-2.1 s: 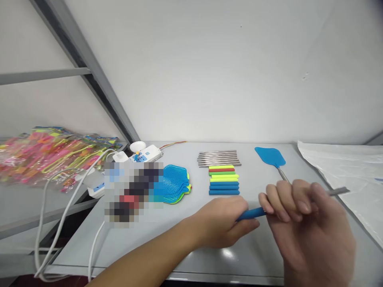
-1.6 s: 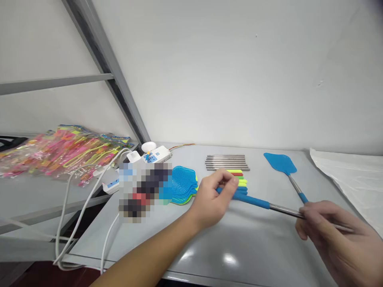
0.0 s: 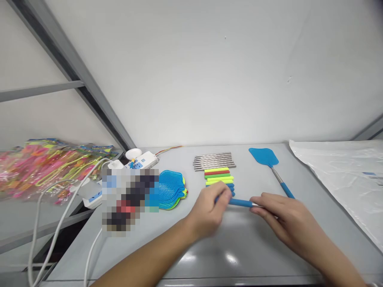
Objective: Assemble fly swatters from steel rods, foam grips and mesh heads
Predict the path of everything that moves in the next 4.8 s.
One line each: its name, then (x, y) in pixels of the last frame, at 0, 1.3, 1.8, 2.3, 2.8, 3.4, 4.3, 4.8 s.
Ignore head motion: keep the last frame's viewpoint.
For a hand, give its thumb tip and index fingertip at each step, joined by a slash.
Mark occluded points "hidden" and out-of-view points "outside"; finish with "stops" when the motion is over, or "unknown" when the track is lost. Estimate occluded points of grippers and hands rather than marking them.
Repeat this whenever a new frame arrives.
telescopic steel rod: (256, 206) (217, 183) (218, 178) (226, 183) (228, 185) (228, 186) (227, 187) (229, 185)
blue foam grip: (235, 202) hidden hidden (212, 232) (211, 229) (209, 228) (202, 229) (201, 228)
blue mesh swatter head: (168, 187) (167, 188) (187, 152) (241, 151) (245, 150) (244, 153) (248, 157) (251, 156)
left hand: (230, 191)/(229, 204) (222, 193)/(217, 215) (223, 190)/(223, 207) (230, 187)/(233, 204) (233, 189)/(234, 207) (231, 190)/(236, 210) (229, 189)/(234, 206) (230, 189)/(230, 208)
right hand: (256, 211)/(248, 207) (170, 180)/(181, 177) (197, 147)/(207, 155) (247, 157)/(247, 165) (250, 158)/(250, 164) (247, 163)/(258, 182) (247, 166)/(261, 182) (249, 165)/(266, 183)

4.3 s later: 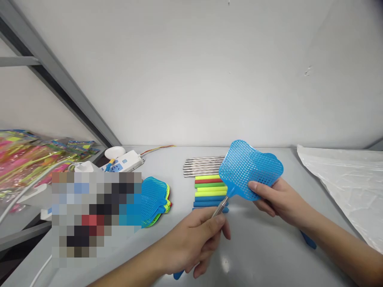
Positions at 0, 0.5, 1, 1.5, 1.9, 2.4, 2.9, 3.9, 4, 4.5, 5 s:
telescopic steel rod: (220, 208) (222, 206) (221, 210) (229, 207) (235, 205) (236, 217) (252, 202) (256, 191) (258, 196) (268, 184) (273, 179)
blue foam grip: (179, 273) (177, 274) (175, 283) outside outside hidden hidden (165, 277) (165, 281) (155, 273) (148, 267)
blue mesh swatter head: (249, 170) (253, 171) (250, 175) (253, 185) (271, 164) (282, 171) (335, 141) (362, 116) outside outside outside
left hand: (222, 213)/(227, 237) (223, 212)/(221, 240) (223, 213)/(229, 232) (226, 218)/(222, 242) (226, 218)/(222, 242) (227, 223)/(225, 249) (229, 223)/(221, 243) (225, 220)/(214, 240) (226, 223)/(215, 242) (222, 220)/(210, 241) (217, 216)/(203, 238)
right hand: (247, 181)/(264, 203) (249, 182)/(270, 208) (246, 187)/(260, 209) (236, 205)/(248, 233) (251, 184)/(261, 208) (241, 204)/(251, 224) (272, 167)/(286, 201) (261, 170)/(266, 195) (256, 179)/(264, 210) (277, 162)/(277, 188) (269, 167)/(283, 195)

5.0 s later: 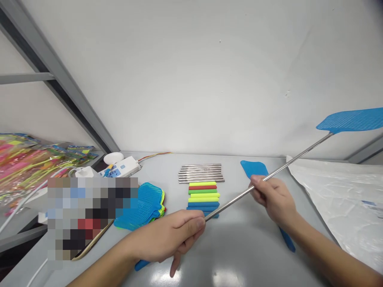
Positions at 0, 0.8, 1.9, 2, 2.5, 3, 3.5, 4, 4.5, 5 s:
telescopic steel rod: (254, 187) (298, 170) hidden hidden hidden hidden hidden hidden outside hidden
blue foam grip: (142, 264) hidden outside outside hidden hidden hidden outside outside outside
blue mesh swatter head: (354, 120) outside hidden hidden hidden hidden hidden hidden hidden hidden
left hand: (206, 220)/(192, 240) (195, 219)/(181, 240) outside outside unknown
right hand: (252, 176)/(264, 202) (325, 141)/(324, 160) outside outside unknown

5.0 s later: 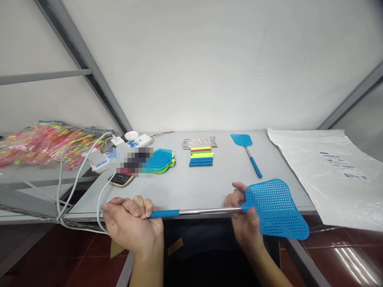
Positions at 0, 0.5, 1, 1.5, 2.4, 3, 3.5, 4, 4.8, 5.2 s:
telescopic steel rod: (209, 210) (204, 182) (214, 185) (224, 160) (259, 151) (257, 154) stops
blue foam grip: (163, 214) (165, 191) (190, 192) (216, 191) (261, 163) (260, 168) stops
blue mesh swatter head: (275, 209) (259, 172) (261, 173) (235, 128) (255, 139) stops
telescopic steel rod: hidden hidden hidden hidden hidden hidden hidden hidden (193, 135) (191, 112)
left hand: (109, 200)/(123, 200) (127, 176)/(139, 180) (173, 174)/(180, 178) (218, 179)/(221, 178) (201, 176)/(201, 175) (202, 176)/(202, 177) (202, 177)/(202, 177) (198, 172)/(200, 172) (191, 169)/(192, 168) (192, 166)/(194, 165)
right hand: (251, 208)/(235, 187) (253, 171)/(253, 174) (249, 174)/(244, 177) (217, 173)/(214, 178) (262, 157)/(260, 153) (252, 169)/(257, 160) (253, 171)/(256, 160) (222, 140)/(220, 138) (197, 136)/(198, 137) (196, 118)/(196, 115)

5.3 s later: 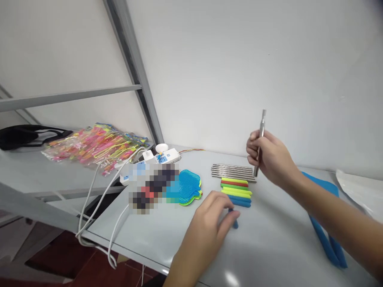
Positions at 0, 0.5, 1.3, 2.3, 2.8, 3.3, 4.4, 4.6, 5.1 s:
telescopic steel rod: (260, 143) (288, 179) (256, 183) (245, 193) (215, 194) (180, 188) (235, 225) (252, 241) (257, 244)
blue foam grip: (234, 219) (241, 214) (241, 210) (229, 218) (205, 217) (171, 212) (208, 247) (221, 258) (227, 259)
blue mesh swatter head: (186, 186) (186, 186) (186, 186) (186, 186) (186, 186) (185, 188) (293, 194) (326, 216) (332, 225)
left hand: (235, 213)/(237, 213) (248, 219)/(251, 215) (241, 214)/(245, 225) (224, 212)/(231, 229) (205, 220)/(213, 233) (176, 205)/(182, 204) (223, 243)/(227, 246) (238, 258)/(243, 253) (242, 260)/(240, 245)
right hand: (251, 146)/(254, 142) (268, 171)/(274, 171) (240, 194)/(233, 199) (237, 163)/(230, 182) (201, 170)/(195, 189) (191, 175)/(199, 172) (290, 208)/(285, 206) (316, 232)/(308, 231) (325, 240)/(318, 243)

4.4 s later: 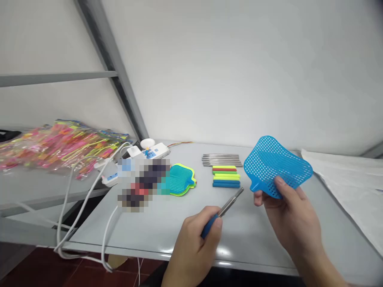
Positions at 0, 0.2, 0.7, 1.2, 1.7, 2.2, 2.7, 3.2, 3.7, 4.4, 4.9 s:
telescopic steel rod: (230, 203) (246, 212) (249, 214) (250, 217) (253, 214) (255, 198) (277, 171) (273, 168) (269, 175) stops
blue foam grip: (209, 226) (222, 232) (227, 233) (227, 234) (232, 232) (243, 215) (288, 194) (282, 185) (282, 200) (288, 202) (288, 202)
blue mesh swatter head: (276, 167) (301, 179) (306, 186) (313, 188) (305, 184) (288, 167) (279, 141) (272, 143) (268, 146) (262, 149) (262, 149)
left hand: (222, 218)/(226, 221) (236, 228)/(239, 224) (239, 229)/(236, 219) (239, 231)/(237, 221) (246, 226)/(248, 224) (257, 207)/(255, 218) (287, 178)/(284, 183) (271, 187)/(281, 176) (270, 196)/(279, 187) (286, 206)/(284, 190) (282, 207)/(280, 192)
right hand: (275, 178)/(270, 178) (294, 192)/(288, 193) (299, 198)/(294, 202) (299, 199)/(292, 206) (291, 197)/(296, 216) (287, 198)/(280, 207) (288, 200)/(287, 208) (282, 190)/(285, 196) (294, 198)/(291, 199) (302, 199)/(294, 197) (300, 196)/(296, 195)

